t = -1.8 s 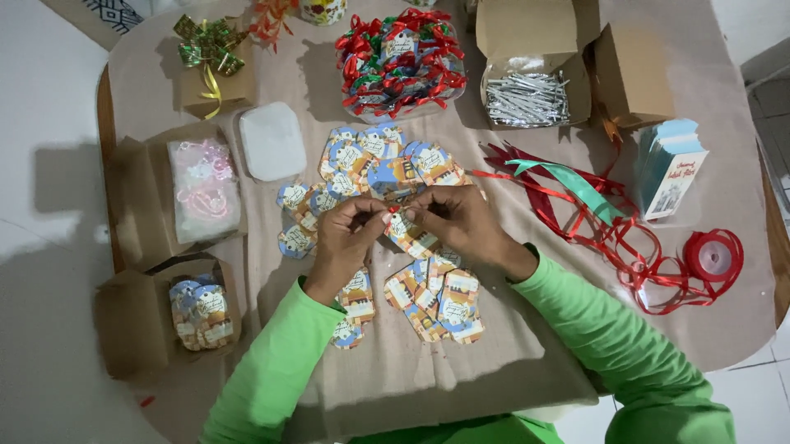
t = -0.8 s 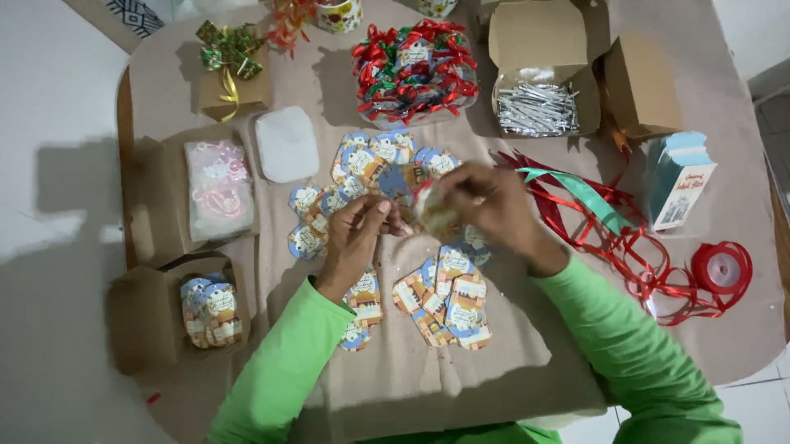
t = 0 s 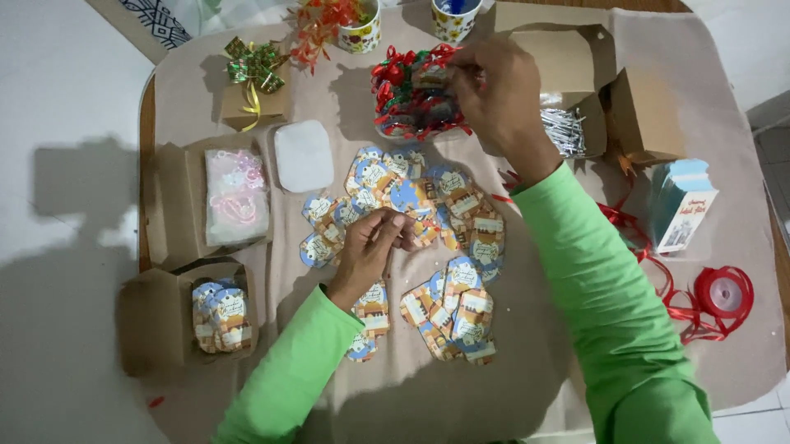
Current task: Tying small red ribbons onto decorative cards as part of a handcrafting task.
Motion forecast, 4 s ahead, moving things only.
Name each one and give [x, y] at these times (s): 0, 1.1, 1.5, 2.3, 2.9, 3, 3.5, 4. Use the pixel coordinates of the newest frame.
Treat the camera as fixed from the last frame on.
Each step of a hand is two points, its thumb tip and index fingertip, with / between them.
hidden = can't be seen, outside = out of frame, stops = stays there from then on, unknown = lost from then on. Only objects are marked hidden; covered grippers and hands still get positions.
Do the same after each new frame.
printed card with red bow: [434, 75] [438, 66] [440, 63] [445, 61] [460, 63] [461, 65] [459, 77] [459, 79]
right hand: [458, 73]/[450, 66] [467, 56]/[461, 53] [471, 50]/[461, 42] [474, 46]/[463, 40] [491, 49]/[478, 34] [490, 49]/[480, 39] [482, 75]/[467, 68] [531, 323]/[477, 317]

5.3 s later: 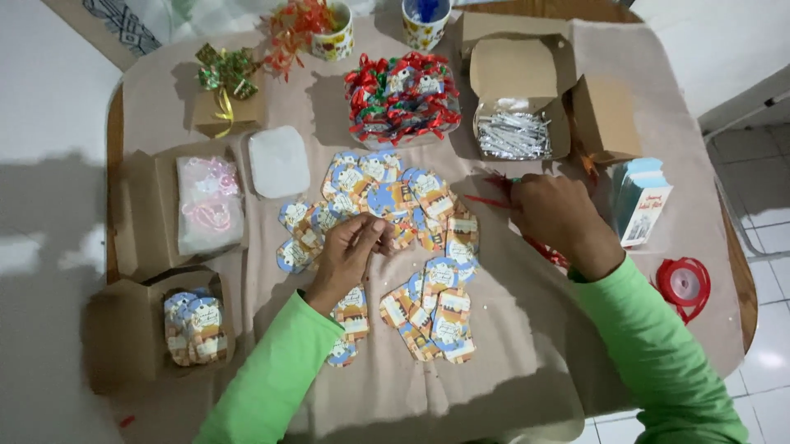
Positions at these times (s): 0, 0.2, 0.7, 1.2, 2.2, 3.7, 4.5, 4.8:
short red ribbon: [491, 202] [482, 189] [375, 216] [395, 225] [389, 227] [385, 221] [387, 220] [380, 217]
left hand: [378, 222]/[394, 235] [380, 224]/[396, 234] [376, 229]/[348, 196] [392, 232]/[392, 229] [392, 233]/[386, 216] [377, 222]/[367, 206] [393, 233]/[373, 198] [384, 228]/[369, 200]
right hand: [519, 209]/[525, 211] [499, 214]/[493, 212] [419, 213]/[407, 207] [404, 222]/[389, 213] [390, 212]/[390, 209] [391, 220]/[393, 223] [388, 218]/[389, 214] [389, 229]/[383, 211]

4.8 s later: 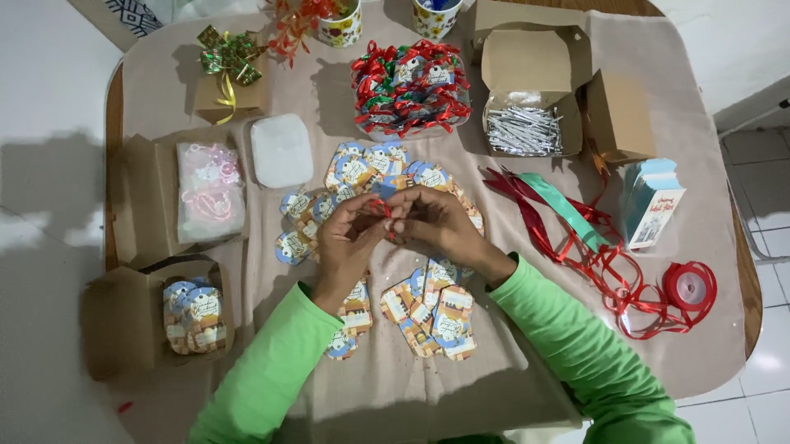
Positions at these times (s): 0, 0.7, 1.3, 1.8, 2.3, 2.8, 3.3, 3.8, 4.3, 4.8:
short red ribbon: [384, 212] [388, 215] [389, 222] [394, 227] [396, 232] [399, 233] [405, 232] [406, 235] [389, 211] [375, 196]
left hand: [388, 223]/[372, 194] [394, 225]/[376, 191] [399, 233]/[382, 190] [396, 238]/[382, 185] [396, 241]/[377, 182] [386, 232]/[380, 186] [398, 234]/[404, 221] [401, 234]/[406, 228] [383, 216]/[387, 214] [364, 206]/[367, 204]
right hand: [393, 225]/[386, 206] [401, 218]/[396, 191] [403, 210]/[396, 203] [396, 227]/[397, 229] [403, 235]/[407, 232] [406, 231]/[406, 222] [407, 234]/[405, 215] [407, 233]/[407, 218] [548, 110]/[529, 112] [544, 116]/[531, 111]

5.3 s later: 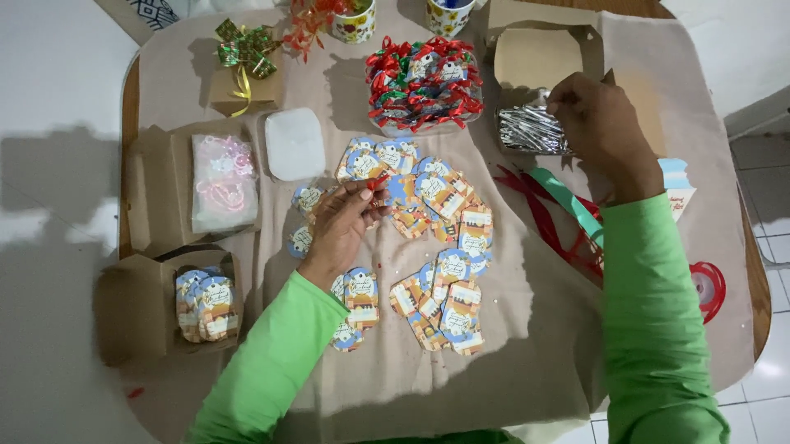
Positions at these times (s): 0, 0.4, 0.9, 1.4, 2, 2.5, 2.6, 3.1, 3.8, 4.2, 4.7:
short red ribbon: [377, 183] [377, 184] [384, 191] [397, 192] [397, 197] [388, 202] [386, 203] [385, 218] [385, 222] hidden hidden
silver twist tie: [542, 99] [473, 143] [385, 201] [380, 195] [393, 202] [389, 210] hidden hidden hidden hidden hidden
left hand: [367, 193]/[377, 185] [368, 193]/[374, 186] [378, 197]/[379, 193] [385, 203]/[387, 204] [389, 203]/[391, 204] [384, 205]/[388, 204] [382, 207]/[386, 204] [383, 203]/[387, 204] [393, 208]/[395, 211] [388, 209]/[388, 204] [385, 206]/[389, 199]
right hand: [557, 104]/[552, 106] [499, 144]/[495, 116] [394, 208]/[399, 187] [387, 206]/[405, 185] [398, 203]/[419, 186] [391, 209]/[398, 188] [387, 213]/[393, 186] [396, 208]/[385, 200] [390, 212]/[380, 203] [395, 208]/[389, 198] [397, 211]/[401, 206]

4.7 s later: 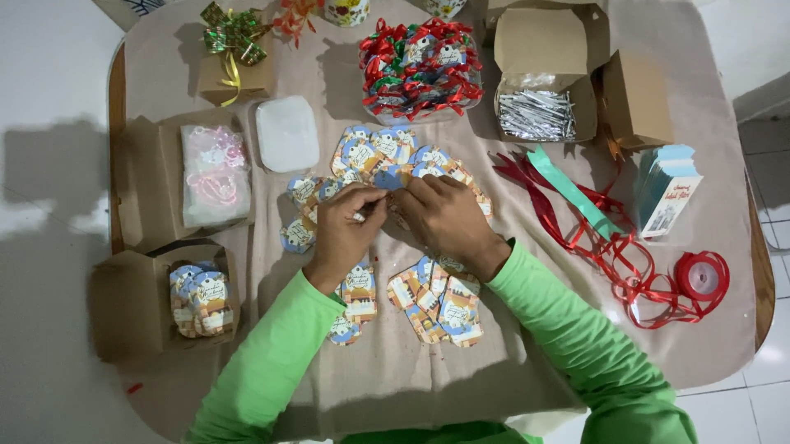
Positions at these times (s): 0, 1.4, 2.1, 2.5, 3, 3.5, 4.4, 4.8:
short red ribbon: hidden hidden [398, 193] [395, 198] [392, 199] [391, 197] [372, 187] [368, 185]
left hand: [382, 198]/[386, 190] [387, 203]/[392, 195] [363, 190]/[364, 169] [373, 195]/[381, 182] [385, 195]/[388, 192] [386, 194]/[386, 194] [366, 184]/[370, 186] [362, 182]/[368, 183]
right hand: [395, 203]/[399, 198] [402, 200]/[402, 208] [403, 190]/[398, 195] [401, 199]/[399, 203] [398, 200]/[392, 200] [398, 198]/[392, 198] [437, 174]/[437, 152] [436, 169]/[438, 154]

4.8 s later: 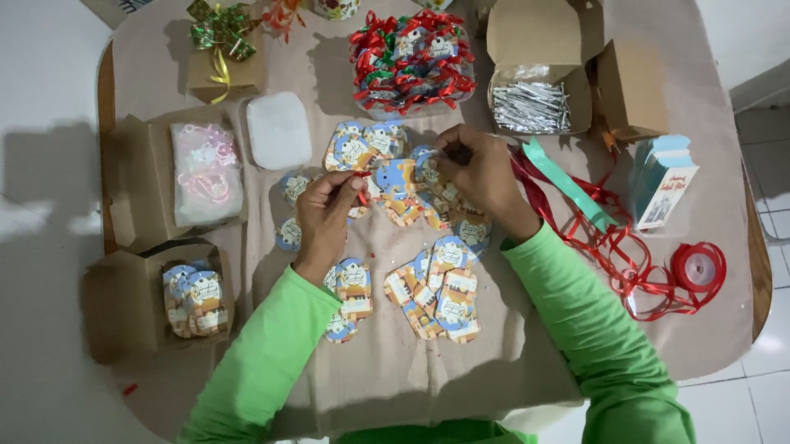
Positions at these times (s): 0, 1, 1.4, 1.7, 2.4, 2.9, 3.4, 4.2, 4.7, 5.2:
short red ribbon: [362, 181] [363, 182] [361, 181] [365, 186] [371, 188] [377, 186] [376, 185] [379, 192] [384, 199] [388, 206]
blue and orange printed card: [432, 174] [433, 175] [431, 181] [421, 189] [409, 191] [401, 199] [401, 199] [392, 222] [388, 235] [386, 247]
left hand: [355, 178]/[361, 179] [353, 180]/[360, 179] [353, 179]/[361, 179] [359, 182]/[364, 184] [366, 189]/[368, 191] [370, 187]/[371, 194] [372, 190]/[370, 192] [372, 192]/[370, 194] [377, 202]/[373, 202] [380, 210]/[378, 209]
right hand: [430, 164]/[432, 149] [428, 157]/[439, 149] [416, 156]/[424, 152] [406, 179]/[407, 169] [405, 168]/[400, 157] [404, 173]/[397, 159] [404, 176]/[399, 162] [398, 191]/[388, 174] [397, 191]/[384, 188] [396, 202]/[385, 197]

